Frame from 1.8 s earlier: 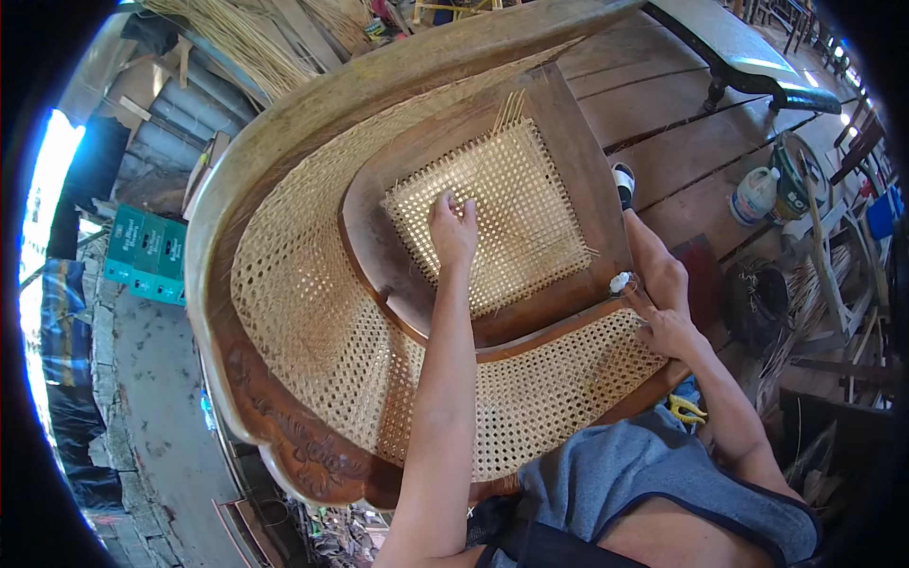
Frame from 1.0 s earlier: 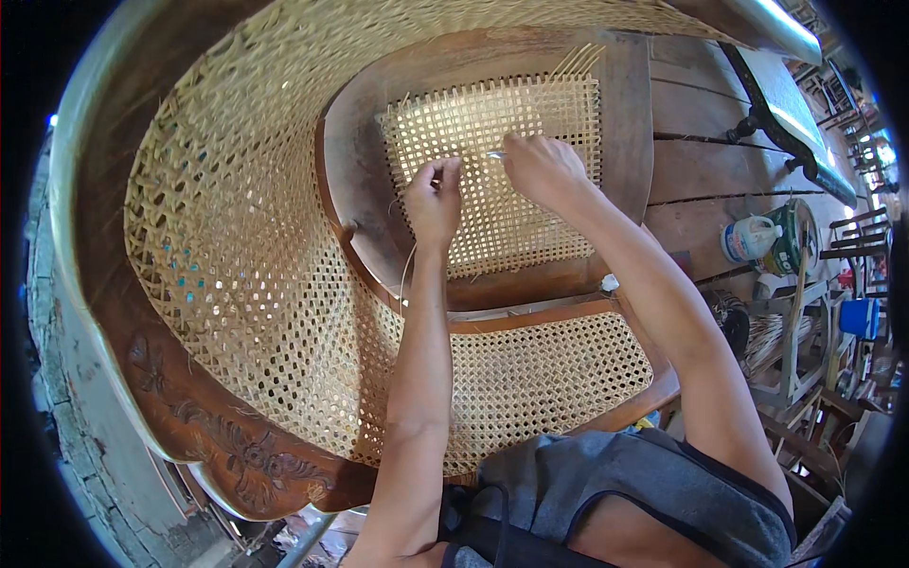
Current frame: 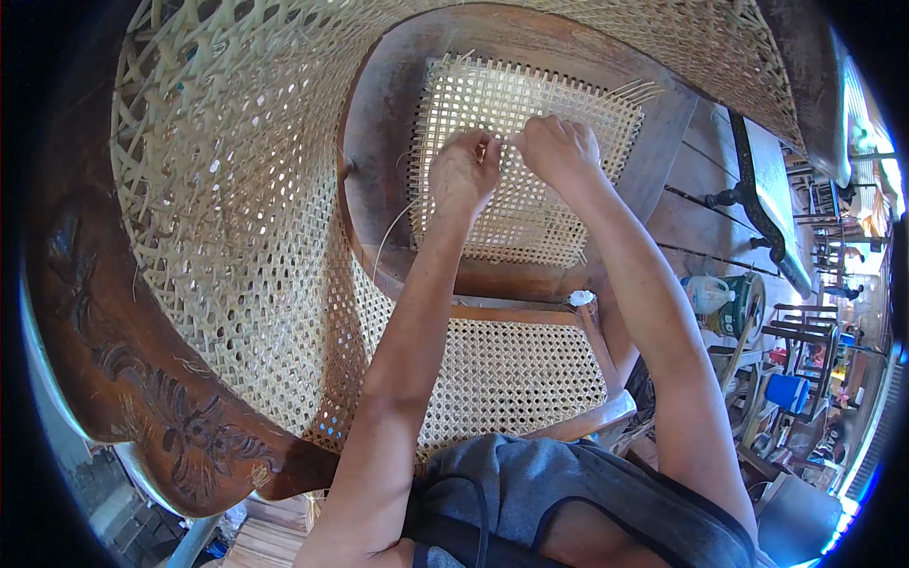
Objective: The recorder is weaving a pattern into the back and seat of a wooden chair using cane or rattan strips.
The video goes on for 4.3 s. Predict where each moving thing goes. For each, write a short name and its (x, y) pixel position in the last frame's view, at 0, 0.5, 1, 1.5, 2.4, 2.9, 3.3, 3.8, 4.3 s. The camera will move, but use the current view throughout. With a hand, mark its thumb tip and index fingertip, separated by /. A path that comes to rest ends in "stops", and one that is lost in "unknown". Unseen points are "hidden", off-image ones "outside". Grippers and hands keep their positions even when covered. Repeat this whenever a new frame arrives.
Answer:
small metal weaving tool: (508, 143) (532, 135) (517, 137) (535, 129) (567, 115) (507, 130) (522, 115) (604, 105) (528, 130)
thin cane strip: (391, 227) (402, 219) (391, 222) (397, 219) (398, 219) (405, 216) (404, 217) (409, 215) (391, 227)
left hand: (498, 145)/(489, 145) (520, 138)/(520, 136) (505, 139)/(500, 139) (501, 141)/(496, 141) (502, 144)/(500, 126) (492, 149)/(486, 150) (488, 150)/(485, 147) (537, 120)/(539, 114) (503, 132)/(500, 134)
right hand: (535, 137)/(535, 141) (544, 140)/(553, 151) (533, 144)/(531, 145) (531, 140)/(529, 139) (568, 120)/(583, 131) (515, 144)/(518, 134) (541, 136)/(535, 129) (591, 122)/(605, 124) (550, 140)/(549, 139)

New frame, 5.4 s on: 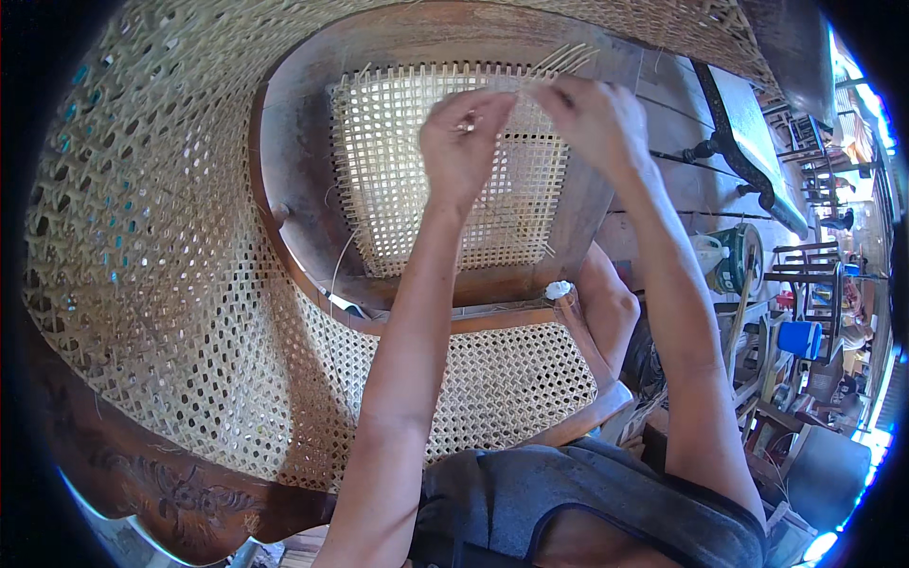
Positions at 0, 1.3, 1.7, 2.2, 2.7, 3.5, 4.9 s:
small metal weaving tool: (537, 84) hidden hidden hidden hidden hidden (511, 88)
left hand: (508, 106)/(499, 96) (490, 108)/(484, 96) (454, 115)/(454, 119) (465, 114)/(454, 117) (475, 116)/(463, 108) (466, 111)/(462, 116) (486, 90)/(485, 95)
right hand: (543, 90)/(558, 101) (554, 78)/(570, 90) (507, 120)/(507, 121) (496, 113)/(497, 114) (554, 68)/(569, 87) (508, 108)/(504, 108) (526, 98)/(537, 107)

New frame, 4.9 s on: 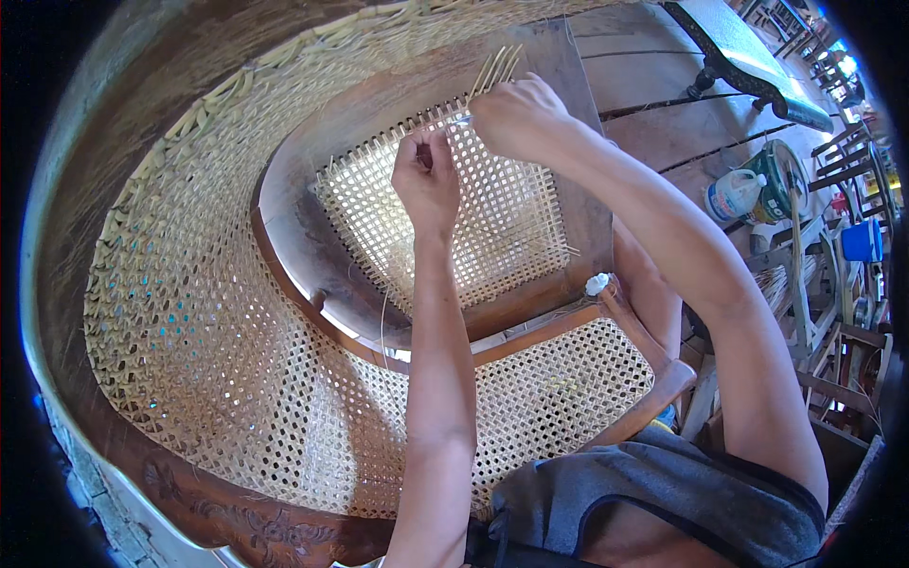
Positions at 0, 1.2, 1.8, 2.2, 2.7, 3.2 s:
small metal weaving tool: (463, 119) (467, 105) (456, 114) (450, 119) (468, 100) (488, 81)
left hand: (440, 132)/(443, 136) (449, 114)/(455, 118) (447, 118)/(451, 125) (439, 124)/(445, 126) (460, 124)/(446, 124) (467, 103)/(470, 111)
right hand: (480, 123)/(496, 125) (489, 104)/(506, 106) (486, 120)/(488, 118) (476, 116)/(477, 116) (466, 111)/(486, 107) (479, 92)/(511, 98)

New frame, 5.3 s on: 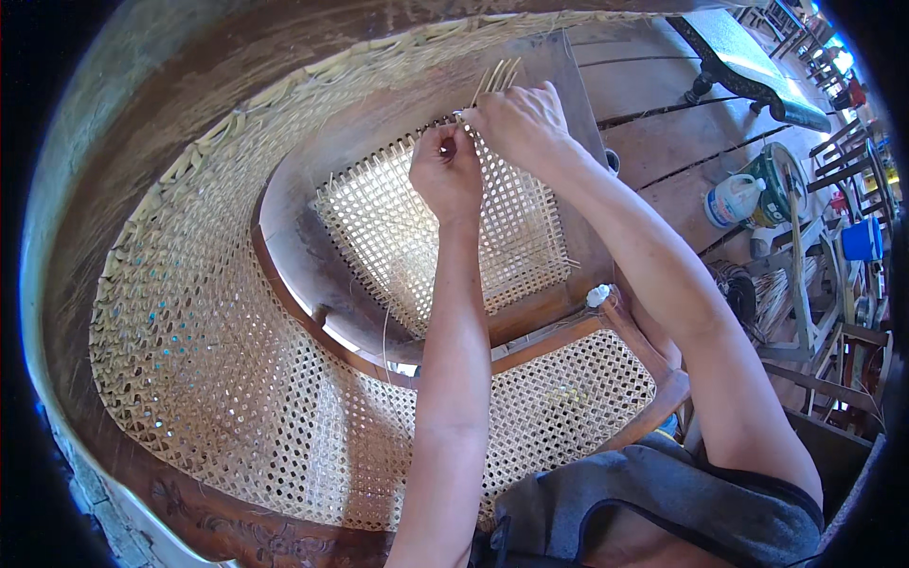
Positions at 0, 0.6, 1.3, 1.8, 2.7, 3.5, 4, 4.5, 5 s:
small metal weaving tool: (460, 115) (555, 214) (415, 365) (367, 312) (376, 308) (354, 318) (372, 314) (387, 312) (388, 311)
yellow-handled snips: hidden hidden (640, 450) (652, 408) (409, 302) (564, 388) (656, 433) stops
thin cane strip: (386, 325) (391, 335) (389, 323) (388, 305) (401, 298) (384, 307) (397, 297) (402, 304) (407, 303)
left hand: (457, 130)/(453, 130) (532, 232)/(523, 209) (395, 330)/(401, 331) (376, 304)/(381, 309) (394, 304)/(401, 300) (383, 311)/(384, 316) (390, 309)/(395, 310) (398, 305)/(406, 306) (404, 302)/(408, 312)
right hand: (472, 117)/(495, 127) (529, 186)/(532, 183) (634, 459)/(633, 427) (629, 419)/(623, 396) (425, 326)/(425, 319) (624, 448)/(623, 430) (518, 369)/(516, 362) (409, 301)/(401, 299) (406, 300)/(401, 295)

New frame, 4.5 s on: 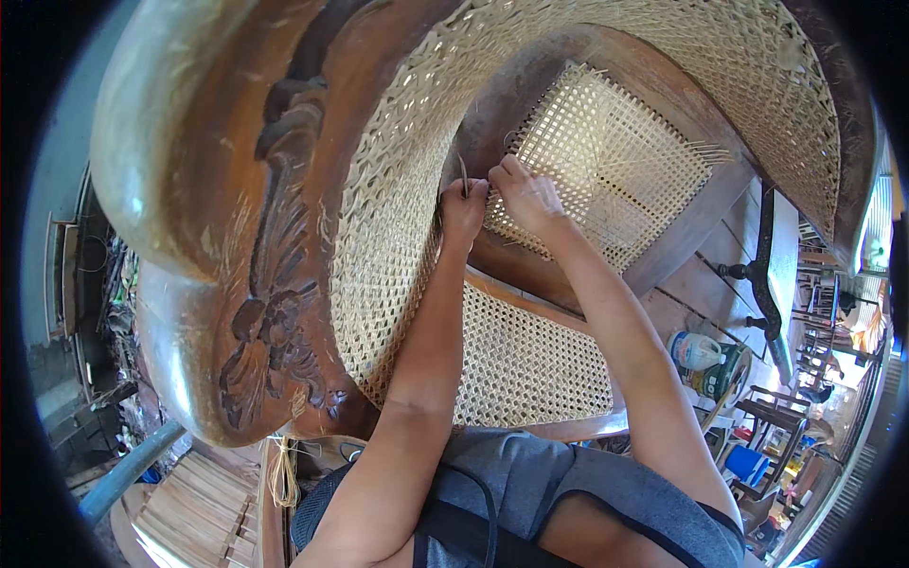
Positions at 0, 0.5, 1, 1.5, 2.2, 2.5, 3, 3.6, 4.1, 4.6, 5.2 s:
small metal weaving tool: (464, 177) (463, 178) (465, 177) (574, 221) (625, 176) (648, 182) (550, 181) hidden hidden (520, 173) (514, 167)
thin cane strip: (490, 185) (494, 188) (495, 185) (495, 250) (550, 211) (553, 207) (515, 176) (502, 174) (510, 173) (516, 172) (504, 168)
left hand: (483, 182)/(482, 189) (485, 185)/(477, 195) (486, 185)/(477, 195) (555, 236)/(548, 229) (516, 219)/(512, 226) (499, 220)/(496, 215) (516, 183)/(511, 177) (491, 169)/(488, 168) (497, 168)/(496, 168) (502, 169)/(499, 168) (502, 164)/(490, 165)
right hand: (504, 188)/(499, 180) (506, 186)/(505, 178) (499, 174)/(504, 170) (592, 208)/(579, 212) (615, 193)/(619, 194) (638, 187)/(641, 192) (544, 183)/(551, 189) (528, 181)/(525, 180) (533, 178)/(528, 176) (535, 181)/(533, 185) (534, 184)/(531, 184)

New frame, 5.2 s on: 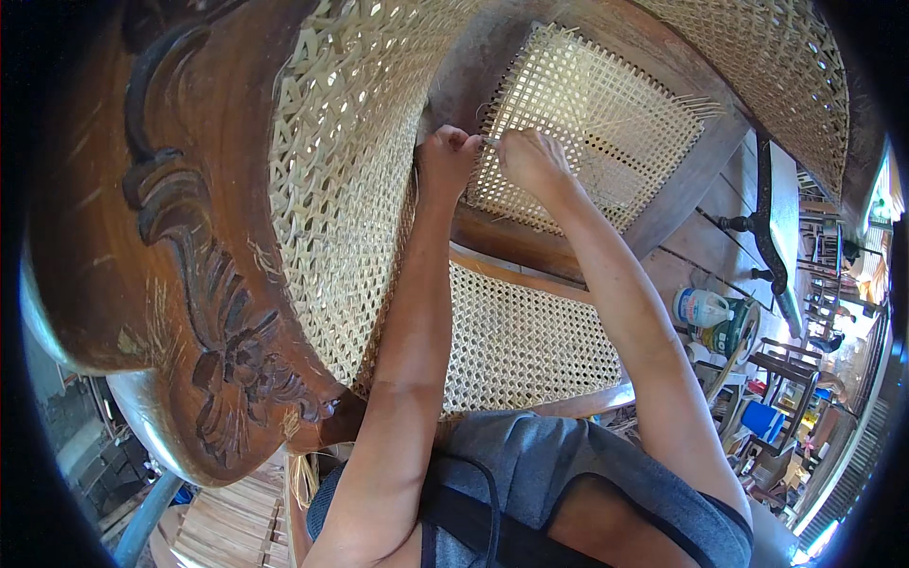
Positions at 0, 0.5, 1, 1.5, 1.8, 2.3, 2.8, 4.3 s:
small metal weaving tool: (491, 141) (493, 142) (492, 142) (491, 141) (485, 134) (549, 196) (508, 142) (513, 141)
thin cane strip: (481, 142) (483, 142) (481, 135) (485, 138) (482, 136) (504, 151) (481, 145) (492, 142)
right hand: (514, 155)/(512, 156) (511, 159)/(511, 156) (500, 148)/(500, 141) (504, 151)/(506, 148) (496, 145)/(499, 136) (537, 174)/(541, 176) (517, 147)/(520, 141) (528, 153)/(525, 155)

